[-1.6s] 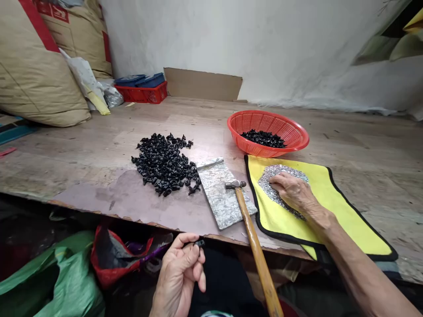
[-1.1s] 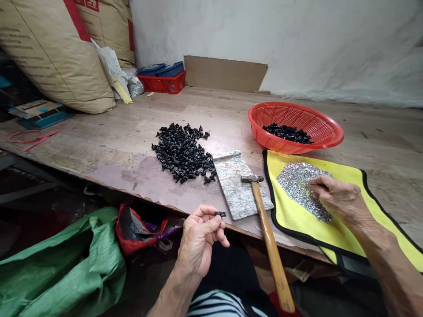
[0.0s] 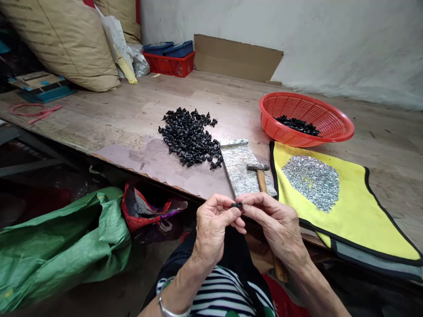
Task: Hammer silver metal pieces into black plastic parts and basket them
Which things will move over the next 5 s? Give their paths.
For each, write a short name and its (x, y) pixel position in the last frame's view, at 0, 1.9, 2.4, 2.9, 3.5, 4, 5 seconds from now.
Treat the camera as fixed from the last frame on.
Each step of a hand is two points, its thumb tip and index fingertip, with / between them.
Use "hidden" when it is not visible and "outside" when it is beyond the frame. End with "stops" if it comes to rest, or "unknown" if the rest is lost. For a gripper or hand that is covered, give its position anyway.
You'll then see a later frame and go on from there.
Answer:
wooden-handled hammer: (266, 195) (266, 195) (266, 195) (266, 195) (269, 214) (275, 219) (261, 205)
small black plastic part: (237, 206) hidden hidden (235, 215) (231, 184) (231, 177) (229, 179)

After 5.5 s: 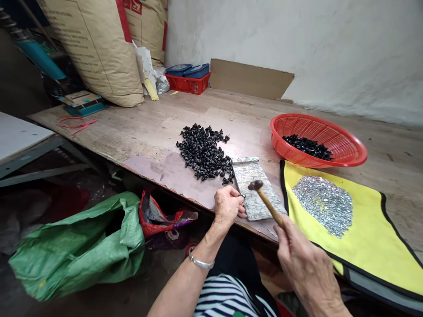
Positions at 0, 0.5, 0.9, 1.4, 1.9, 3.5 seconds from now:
wooden-handled hammer: (279, 221) (290, 225) (282, 224) (275, 226) (276, 225) (276, 235)
left hand: (243, 200)/(239, 197) (243, 199)/(239, 197) (244, 199)/(239, 198) (245, 199)/(239, 198) (246, 197)/(239, 197) (237, 214)/(235, 216)
right hand: (277, 230)/(276, 213) (287, 232)/(288, 212) (280, 234)/(279, 212) (277, 233)/(278, 212) (270, 227)/(268, 213) (345, 144)/(344, 150)

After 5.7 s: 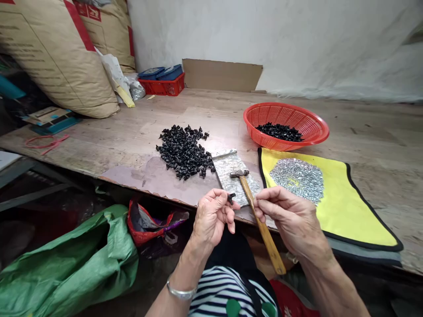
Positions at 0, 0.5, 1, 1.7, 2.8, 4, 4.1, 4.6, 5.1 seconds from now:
wooden-handled hammer: (259, 220) (259, 220) (259, 220) (259, 220) (258, 217) (252, 209) (257, 207) (269, 207) (248, 210)
small black plastic part: (231, 197) (235, 206) (237, 208) (232, 207) (221, 193) (221, 188) stops
left hand: (230, 191)/(227, 197) (234, 198)/(231, 205) (236, 201)/(232, 205) (233, 207)/(230, 205) (223, 193)/(219, 194) (225, 189)/(219, 190) (226, 189)/(220, 190) (225, 191)/(220, 191) (224, 192)/(220, 190)
right hand: (258, 201)/(258, 200) (240, 203)/(240, 201) (238, 203)/(239, 202) (235, 206)/(238, 206) (245, 202)/(254, 206) (248, 210)/(247, 207) (251, 211)/(249, 200) (256, 210)/(256, 196) (248, 212)/(246, 201)

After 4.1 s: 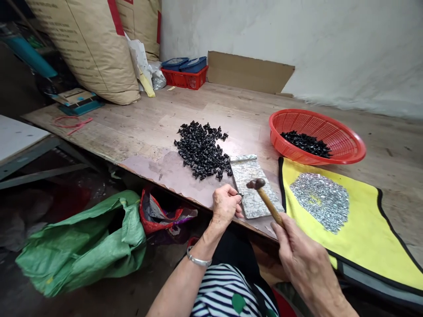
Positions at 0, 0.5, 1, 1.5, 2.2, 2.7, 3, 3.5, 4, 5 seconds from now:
wooden-handled hammer: (280, 222) (295, 226) (269, 223) (271, 224) (278, 224) (271, 210) stops
small black plastic part: (239, 195) (240, 196) (240, 194) (240, 194) (240, 208) (246, 219) (244, 220) (243, 220) (280, 179) hidden
tiny silver metal piece: hidden hidden hidden hidden (242, 207) (248, 220) (247, 220) hidden hidden hidden
left hand: (245, 196)/(239, 197) (243, 198)/(238, 197) (241, 198)/(238, 196) (242, 199)/(238, 197) (241, 210)/(236, 211) (245, 221)/(244, 221) (243, 222)/(245, 225) (243, 224)/(242, 227) (241, 215)/(237, 207) (226, 184)/(220, 186)
right hand: (275, 226)/(271, 213) (280, 226)/(281, 211) (270, 225)/(268, 213) (272, 226)/(272, 212) (276, 218)/(275, 218) (253, 222)/(248, 216) (248, 223)/(245, 219) (246, 221)/(245, 228) (283, 176)/(284, 183) (313, 201)/(316, 206)

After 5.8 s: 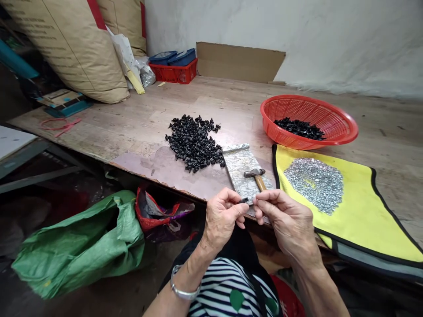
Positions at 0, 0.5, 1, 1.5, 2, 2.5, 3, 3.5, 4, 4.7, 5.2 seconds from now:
wooden-handled hammer: (263, 189) (263, 189) (263, 189) (263, 189) (280, 229) (273, 214) (274, 212) (272, 214) (288, 215) (278, 213) (260, 215)
small black plastic part: (244, 201) (245, 203) (246, 207) (242, 198) (235, 188) stops
left hand: (251, 204)/(242, 204) (252, 207)/(245, 207) (251, 210)/(245, 210) (247, 199)/(239, 201) (240, 187)/(232, 188) (239, 187)/(233, 187) (237, 188)/(233, 187) stops
right hand: (256, 200)/(257, 200) (247, 202)/(248, 198) (249, 205)/(253, 205) (263, 196)/(262, 194) (263, 206)/(266, 210) (268, 215)/(266, 209) (266, 214)/(266, 201) (270, 219)/(267, 202) (276, 219)/(280, 200) (267, 217)/(269, 199) (261, 216)/(261, 204)

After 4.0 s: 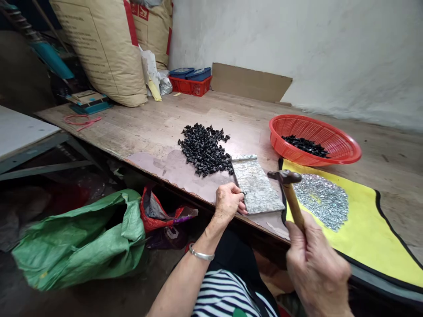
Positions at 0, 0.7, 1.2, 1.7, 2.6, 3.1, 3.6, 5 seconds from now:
wooden-handled hammer: (299, 221) (287, 220) (268, 222) (274, 221) (278, 229) stops
small black plastic part: (244, 194) (243, 193) (242, 194) (241, 203) (244, 213) hidden hidden hidden
tiny silver metal piece: hidden hidden hidden (242, 203) (245, 212) hidden hidden hidden
left hand: (244, 196)/(242, 195) (246, 196)/(242, 195) (245, 196)/(241, 195) (243, 204)/(238, 206) (246, 213)/(240, 215) (234, 191)/(232, 192) (233, 172)/(234, 174) (253, 207)/(248, 209)
right hand: (286, 225)/(290, 207) (276, 223)/(279, 206) (270, 223)/(269, 212) (269, 213)/(267, 210) (249, 210)/(246, 217) (327, 140)/(325, 146) (306, 201)/(303, 204) (261, 207)/(258, 207)

